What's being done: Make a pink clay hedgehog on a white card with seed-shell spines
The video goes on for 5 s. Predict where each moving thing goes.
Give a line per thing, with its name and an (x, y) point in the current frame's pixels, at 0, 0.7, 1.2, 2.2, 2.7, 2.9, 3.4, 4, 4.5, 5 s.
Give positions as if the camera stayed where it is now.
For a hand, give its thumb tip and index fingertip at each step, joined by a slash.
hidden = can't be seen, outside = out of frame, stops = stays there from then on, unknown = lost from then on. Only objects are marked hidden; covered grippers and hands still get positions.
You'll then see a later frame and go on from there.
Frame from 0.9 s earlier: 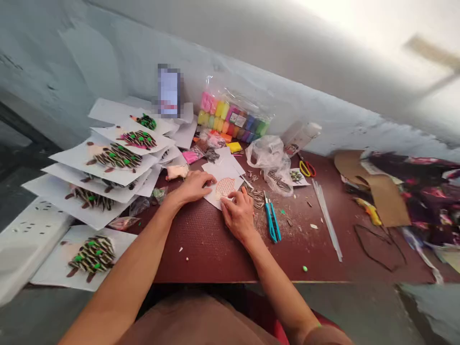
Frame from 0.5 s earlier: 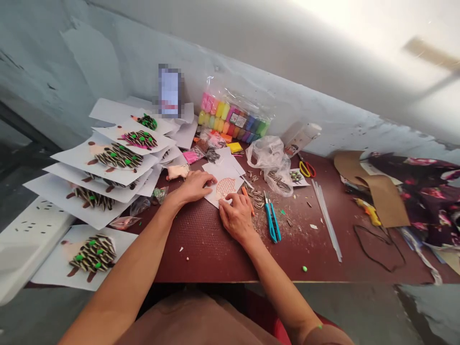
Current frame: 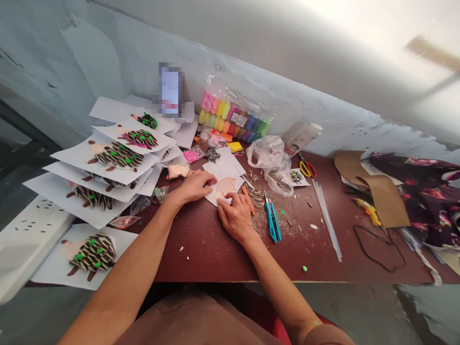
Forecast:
right hand: (219, 206)/(217, 201) (218, 208)/(217, 207) (219, 205)/(221, 211) (211, 208)/(213, 201) (212, 208)/(212, 201) (211, 208)/(212, 200) (207, 212)/(210, 201) (208, 211)/(210, 202) (207, 212)/(209, 202) (217, 202)/(217, 195)

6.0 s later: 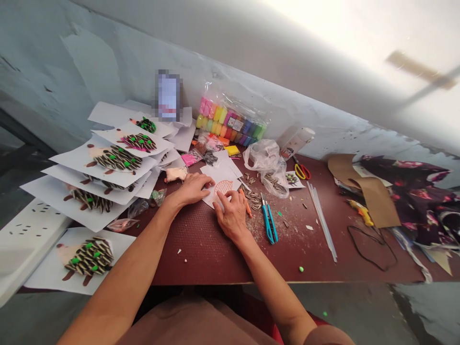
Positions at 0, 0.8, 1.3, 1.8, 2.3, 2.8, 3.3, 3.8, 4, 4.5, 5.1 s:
right hand: (215, 202)/(216, 192) (212, 203)/(214, 192) (214, 202)/(215, 191) (219, 203)/(216, 196) (212, 202)/(212, 194) (210, 202)/(212, 194) (214, 200)/(214, 193) (213, 200)/(214, 191) (211, 203)/(211, 195) (224, 198)/(222, 192) (231, 198)/(227, 192)

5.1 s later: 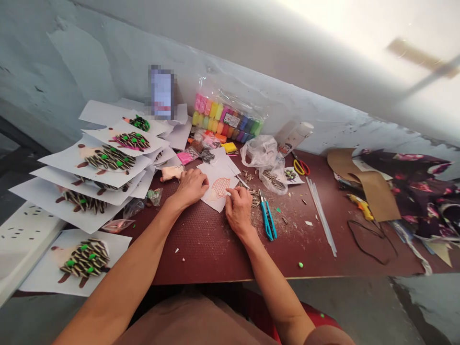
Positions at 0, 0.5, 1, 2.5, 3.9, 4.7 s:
white card with pink clay hedgehog body: (219, 191) (219, 191) (218, 192) (220, 202) (215, 201) (215, 201)
right hand: (229, 196)/(225, 190) (230, 187)/(225, 182) (226, 180)/(220, 173) (243, 187)/(240, 183) (212, 209)/(205, 203) (210, 212)/(202, 202)

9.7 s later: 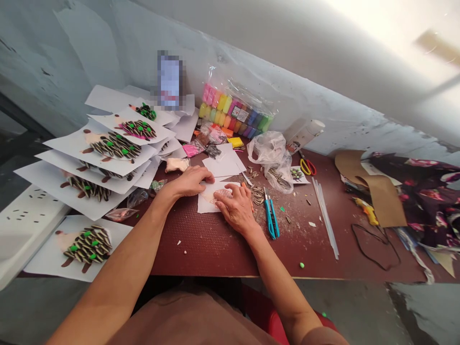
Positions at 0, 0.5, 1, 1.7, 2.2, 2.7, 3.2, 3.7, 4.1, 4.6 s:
right hand: (217, 202)/(214, 195) (218, 200)/(216, 195) (217, 201)/(215, 196) (217, 200)/(215, 194) (219, 201)/(217, 194) (212, 206)/(212, 200) (210, 209)/(209, 202) (214, 206)/(213, 199) stops

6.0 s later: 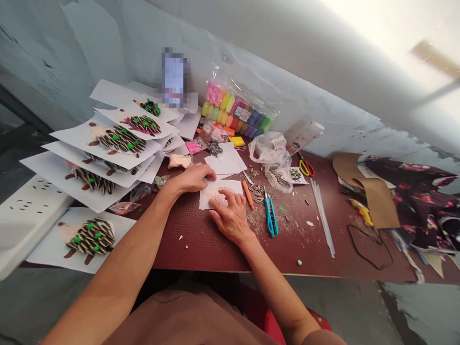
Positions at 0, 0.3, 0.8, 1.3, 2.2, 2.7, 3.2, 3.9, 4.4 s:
right hand: (210, 210)/(209, 202) (210, 209)/(210, 202) (210, 207)/(211, 196) (226, 204)/(220, 200) (222, 208)/(214, 199) (220, 203)/(218, 196) (217, 204)/(215, 197) (216, 205)/(214, 199) (218, 206)/(215, 204)

